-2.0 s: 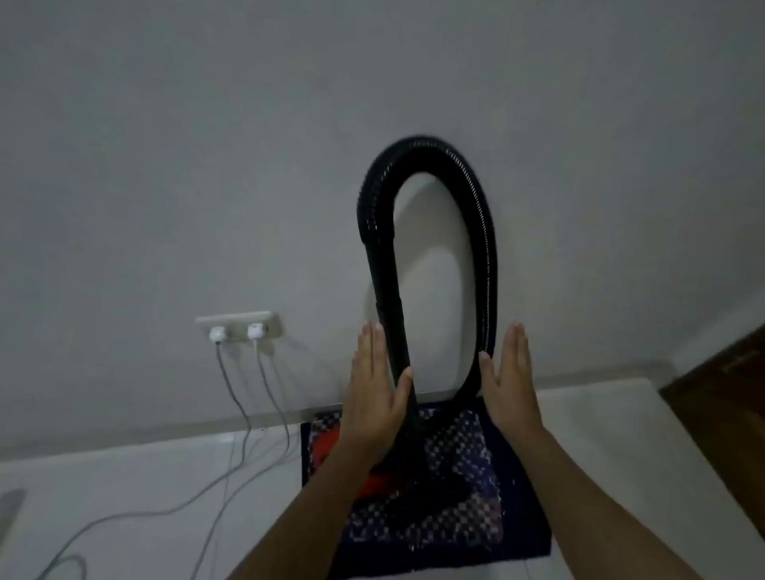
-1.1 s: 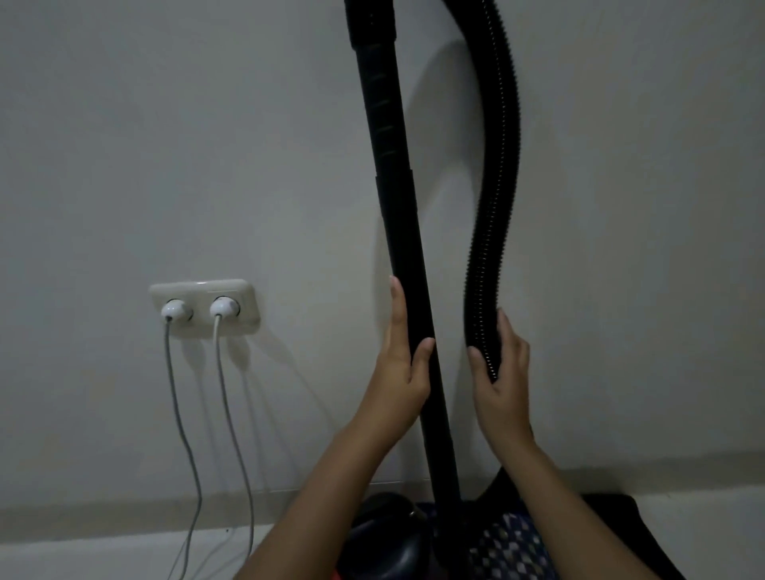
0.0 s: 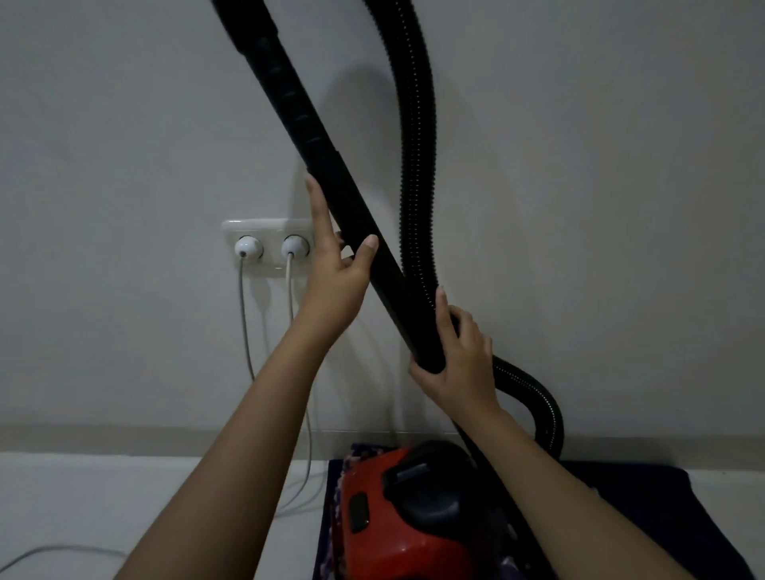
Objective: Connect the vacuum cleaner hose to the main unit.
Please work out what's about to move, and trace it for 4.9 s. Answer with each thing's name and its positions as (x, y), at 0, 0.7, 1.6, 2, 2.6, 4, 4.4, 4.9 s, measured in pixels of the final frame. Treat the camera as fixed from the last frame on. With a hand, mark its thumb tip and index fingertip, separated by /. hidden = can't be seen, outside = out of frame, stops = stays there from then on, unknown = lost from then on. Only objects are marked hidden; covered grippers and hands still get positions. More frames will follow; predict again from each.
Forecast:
red and black canister vacuum cleaner: (412, 514) (412, 514) (412, 514) (412, 514) (424, 535) hidden hidden hidden
black vacuum wand with hose and floor nozzle: (400, 299) (475, 370) (462, 371) (452, 379) (465, 363) hidden hidden hidden
left hand: (379, 231)/(307, 162) (446, 332)/(369, 309) (445, 359)/(376, 318) (421, 433)/(402, 397) (444, 505)/(446, 470) unknown
right hand: (409, 358)/(436, 286) (479, 397)/(505, 328) (458, 387)/(488, 326) (447, 395)/(472, 333) (454, 379)/(481, 312) unknown

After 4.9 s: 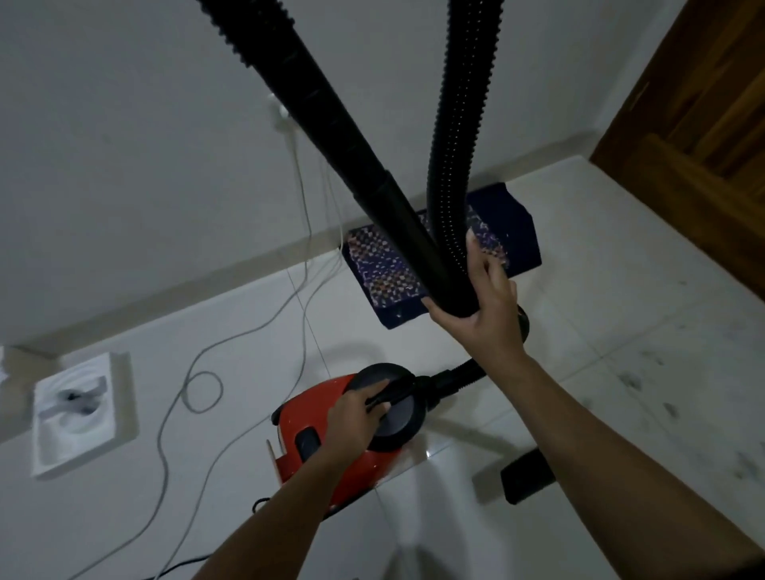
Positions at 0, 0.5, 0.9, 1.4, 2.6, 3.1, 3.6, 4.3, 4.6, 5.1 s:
red and black canister vacuum cleaner: (353, 433) (385, 420) (383, 411) (373, 407) stops
black vacuum wand with hose and floor nozzle: (445, 285) (432, 325) (408, 334) (385, 343) (358, 356) (359, 358) (360, 360) (400, 343) (402, 341) (381, 319)
left hand: (383, 403)/(388, 377) (399, 392)/(398, 374) (387, 387)/(387, 370) (343, 408)/(340, 401) (341, 409)/(328, 400) (316, 371)/(311, 362) (290, 345)/(247, 334) (340, 310)/(293, 288) (352, 309)/(304, 286) (306, 298)/(261, 264)
right hand: (423, 295)/(469, 223) (416, 331)/(444, 287) (394, 338)/(417, 301) (372, 350)/(390, 312) (351, 361)/(359, 324) (353, 369)/(356, 325) (359, 361)/(364, 314) (391, 337)/(416, 291) (395, 333)/(394, 301) (380, 336)/(377, 302)

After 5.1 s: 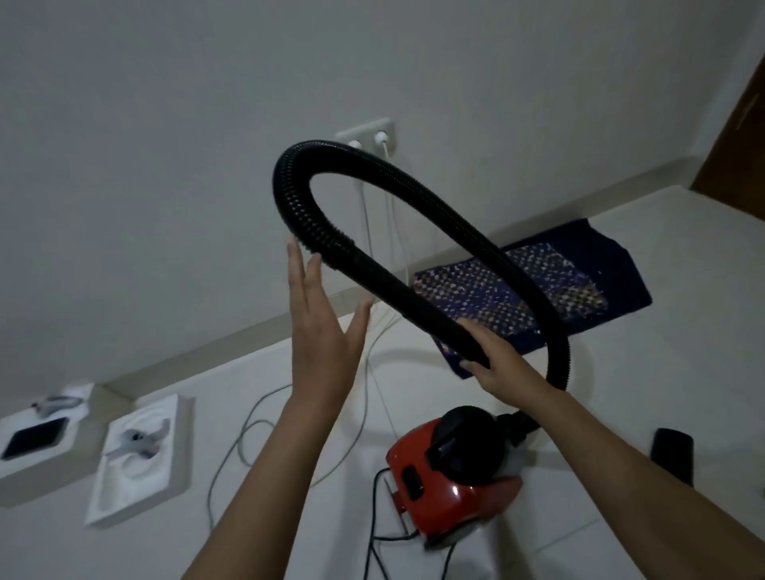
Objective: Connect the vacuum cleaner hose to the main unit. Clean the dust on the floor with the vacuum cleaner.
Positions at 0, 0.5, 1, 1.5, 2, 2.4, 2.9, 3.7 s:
black vacuum wand with hose and floor nozzle: (460, 341) (424, 309) (514, 349) (564, 398) (495, 501) outside outside outside
left hand: (370, 293)/(319, 248) (336, 261)/(342, 231) (405, 306)/(391, 320) (432, 399)/(456, 421) outside/(417, 559) outside outside outside
right hand: (460, 362)/(454, 321) (442, 353)/(422, 320) (465, 371)/(457, 356) (491, 389)/(541, 419) (438, 512)/(468, 519) outside outside outside

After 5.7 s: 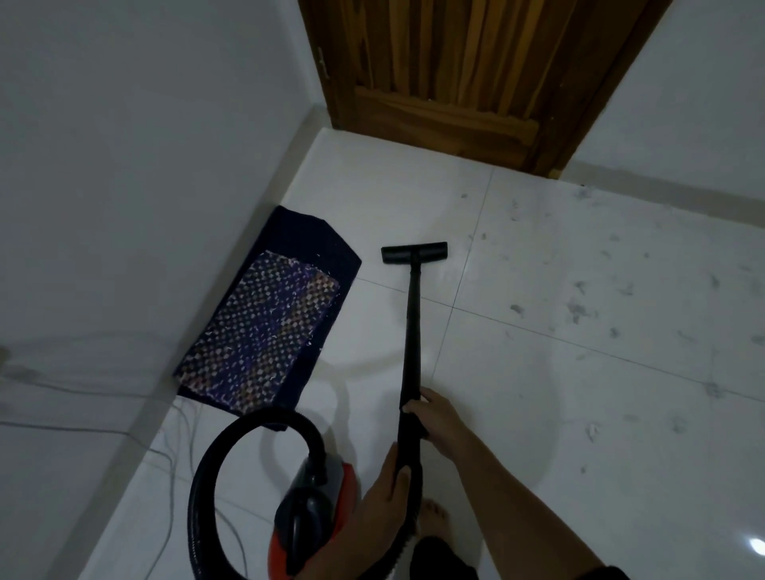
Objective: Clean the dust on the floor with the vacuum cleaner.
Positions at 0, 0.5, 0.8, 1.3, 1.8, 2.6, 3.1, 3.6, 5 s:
black vacuum wand with hose and floor nozzle: (411, 377) (388, 312) (385, 280) (408, 233) (425, 211) (405, 198) (436, 205) (464, 214) (454, 270)
left hand: (402, 459)/(393, 429) (378, 372)/(371, 355) (369, 341)/(365, 327) (402, 284)/(397, 275) (423, 254)/(417, 247) (398, 242)/(393, 231) (429, 249)/(425, 241) (455, 258)/(452, 247) (444, 326)/(442, 312)
right hand: (403, 411)/(407, 393) (382, 335)/(386, 327) (375, 299)/(383, 298) (403, 253)/(402, 256) (419, 227)/(419, 231) (401, 217)/(399, 220) (432, 224)/(430, 229) (458, 234)/(456, 237) (447, 288)/(444, 292)

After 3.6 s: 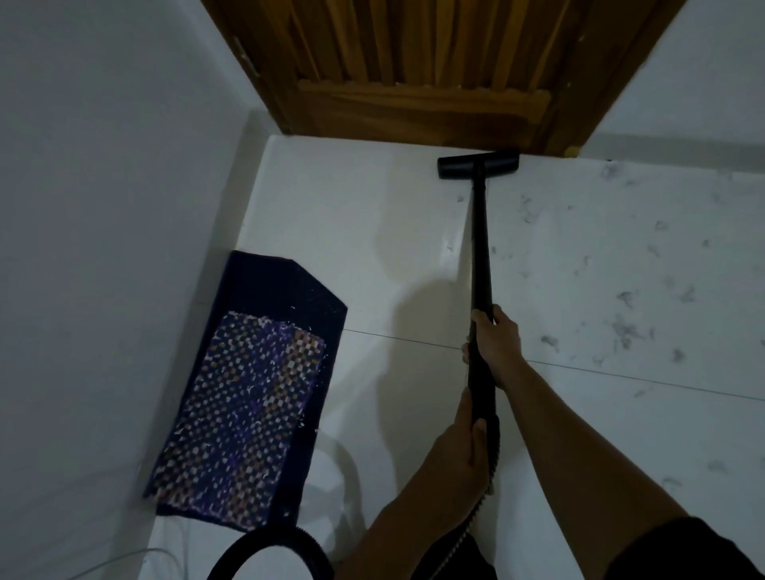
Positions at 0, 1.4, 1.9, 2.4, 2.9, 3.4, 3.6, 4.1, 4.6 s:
black vacuum wand with hose and floor nozzle: (482, 299) (484, 416) (494, 477) (508, 524) outside outside outside outside outside
left hand: (487, 416)/(474, 375) outside/(481, 517) outside outside outside outside outside outside outside
right hand: (473, 316)/(470, 317) (473, 421)/(470, 426) (482, 471)/(480, 479) (493, 507)/(491, 513) (495, 563)/(492, 570) outside outside outside outside

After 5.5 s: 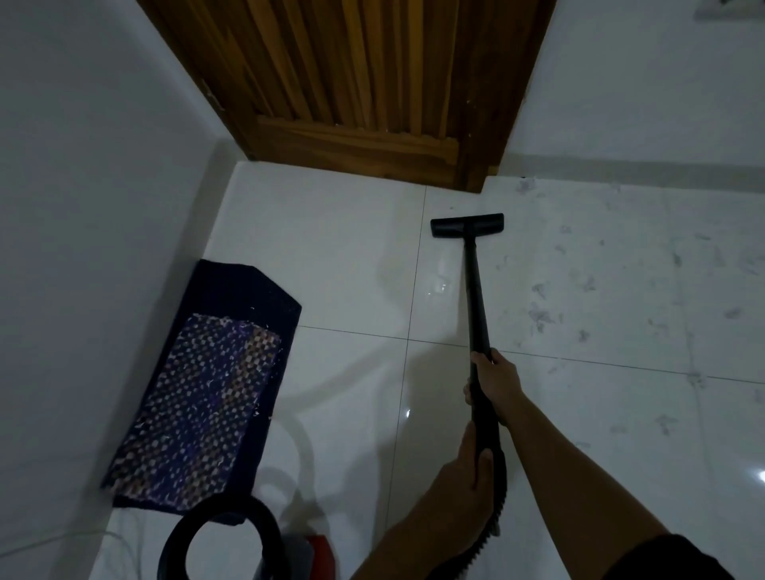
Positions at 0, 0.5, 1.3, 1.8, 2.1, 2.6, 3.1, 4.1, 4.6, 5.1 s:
black vacuum wand with hose and floor nozzle: (479, 341) (490, 317) (574, 288) (582, 268) (580, 262) (585, 267) (609, 295) (606, 368) (585, 385) (553, 454)
left hand: (490, 442)/(475, 401) (496, 407)/(471, 373) (598, 366)/(576, 337) (606, 345)/(586, 322) (600, 338)/(580, 317) (606, 341)/(584, 320) (636, 382)/(609, 352) (630, 490)/(608, 443) (601, 509)/(587, 464) outside/(566, 558)
right hand: (472, 359)/(471, 364) (483, 337)/(482, 343) (555, 308)/(550, 312) (563, 290)/(559, 293) (561, 284)/(555, 288) (567, 287)/(561, 290) (585, 315)/(581, 319) (581, 381)/(578, 390) (564, 396)/(563, 405) (532, 459)/(535, 471)

